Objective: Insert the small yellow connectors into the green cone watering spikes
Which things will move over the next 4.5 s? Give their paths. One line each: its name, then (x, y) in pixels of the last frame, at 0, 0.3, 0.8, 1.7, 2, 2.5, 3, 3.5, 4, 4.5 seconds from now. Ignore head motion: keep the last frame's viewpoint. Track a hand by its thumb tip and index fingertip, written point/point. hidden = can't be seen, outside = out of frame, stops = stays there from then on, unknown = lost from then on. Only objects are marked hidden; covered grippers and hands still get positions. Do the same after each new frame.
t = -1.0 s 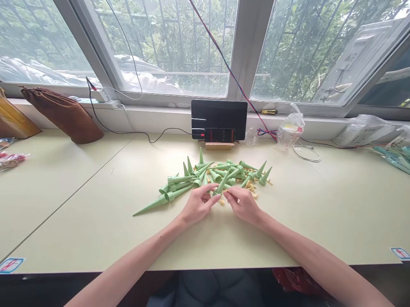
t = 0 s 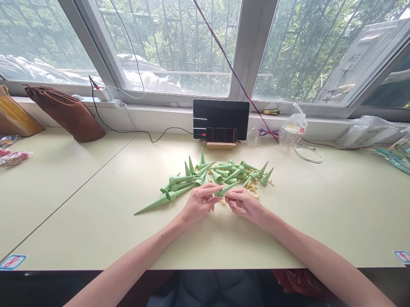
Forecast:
left hand: (223, 199)/(227, 188) (223, 198)/(229, 188) (223, 197)/(226, 187) (224, 197)/(228, 196) (224, 197)/(228, 193) (224, 198)/(227, 186) (224, 197)/(225, 188) (223, 197)/(226, 191) (223, 196)/(228, 192) (223, 195)/(229, 194)
right hand: (227, 194)/(229, 203) (228, 193)/(230, 201) (227, 191)/(229, 201) (227, 196)/(236, 207) (226, 195)/(235, 208) (227, 192)/(229, 201) (227, 191)/(227, 202) (226, 193)/(234, 207) (223, 199)/(234, 206) (221, 198)/(231, 203)

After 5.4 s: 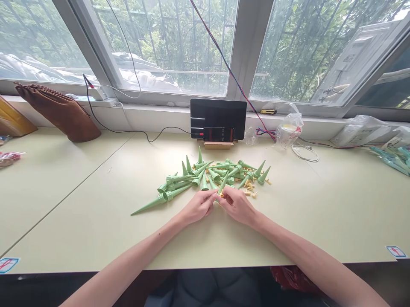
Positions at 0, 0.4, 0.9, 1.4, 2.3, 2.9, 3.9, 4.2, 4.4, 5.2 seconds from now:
green cone watering spike: (222, 185) (221, 184) (212, 183) (208, 192) (209, 197) stops
left hand: (220, 195)/(227, 197) (219, 192)/(225, 192) (212, 189)/(212, 184) (211, 197)/(212, 189) (205, 182)/(205, 186) (204, 184)/(207, 184) (207, 184)/(209, 181) (208, 183)/(209, 180) (208, 183)/(209, 180) (215, 192)/(215, 195)
right hand: (218, 196)/(228, 203) (218, 197)/(228, 202) (219, 204)/(224, 204) (222, 199)/(226, 201) (226, 189)/(226, 194) (226, 189)/(227, 196) (228, 193)/(224, 190) (226, 198)/(223, 194) (226, 197)/(225, 197) (223, 195)/(222, 196)

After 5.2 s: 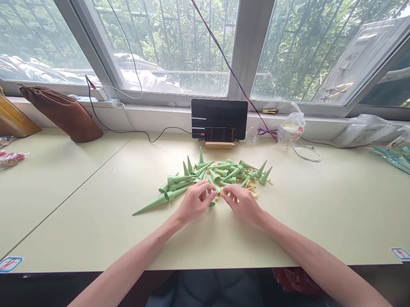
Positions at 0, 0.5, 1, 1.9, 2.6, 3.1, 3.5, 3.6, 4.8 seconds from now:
small yellow connector: (223, 193) (220, 193) (220, 192) (222, 193) (222, 191) (227, 188) stops
left hand: (216, 192)/(216, 195) (216, 193)/(218, 198) (217, 192)/(217, 198) (217, 193)/(217, 199) (217, 192)/(215, 201) (214, 188)/(215, 199) (218, 196)/(216, 197) (218, 197)/(216, 196) (218, 204)/(218, 195)
right hand: (224, 195)/(223, 196) (223, 196)/(222, 195) (223, 195)/(221, 192) (224, 190)/(224, 200) (224, 190)/(224, 192) (230, 182)/(228, 192) stops

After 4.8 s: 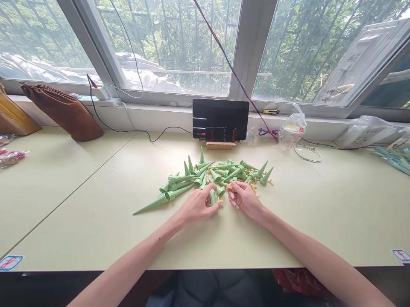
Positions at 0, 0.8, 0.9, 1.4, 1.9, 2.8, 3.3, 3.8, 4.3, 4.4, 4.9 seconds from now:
green cone watering spike: (213, 196) (214, 178) (214, 177) (215, 178) (213, 175) (210, 175) (211, 177) (214, 180) stops
left hand: (219, 204)/(219, 195) (216, 187)/(213, 177) (217, 187)/(213, 176) (217, 188)/(214, 177) (216, 186)/(217, 180) (216, 185)/(212, 186) (217, 188)/(212, 188) (220, 192)/(217, 190) stops

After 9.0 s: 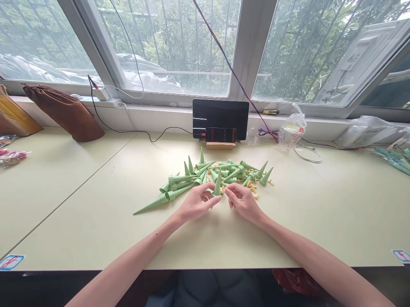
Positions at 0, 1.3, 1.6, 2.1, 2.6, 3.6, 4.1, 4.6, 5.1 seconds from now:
right hand: (226, 190)/(225, 196) (224, 192)/(229, 203) (225, 191)/(230, 205) (225, 190)/(231, 202) (223, 194)/(229, 204) (223, 195)/(226, 206) (224, 193)/(226, 206) (222, 197)/(227, 208) (222, 198)/(226, 208)

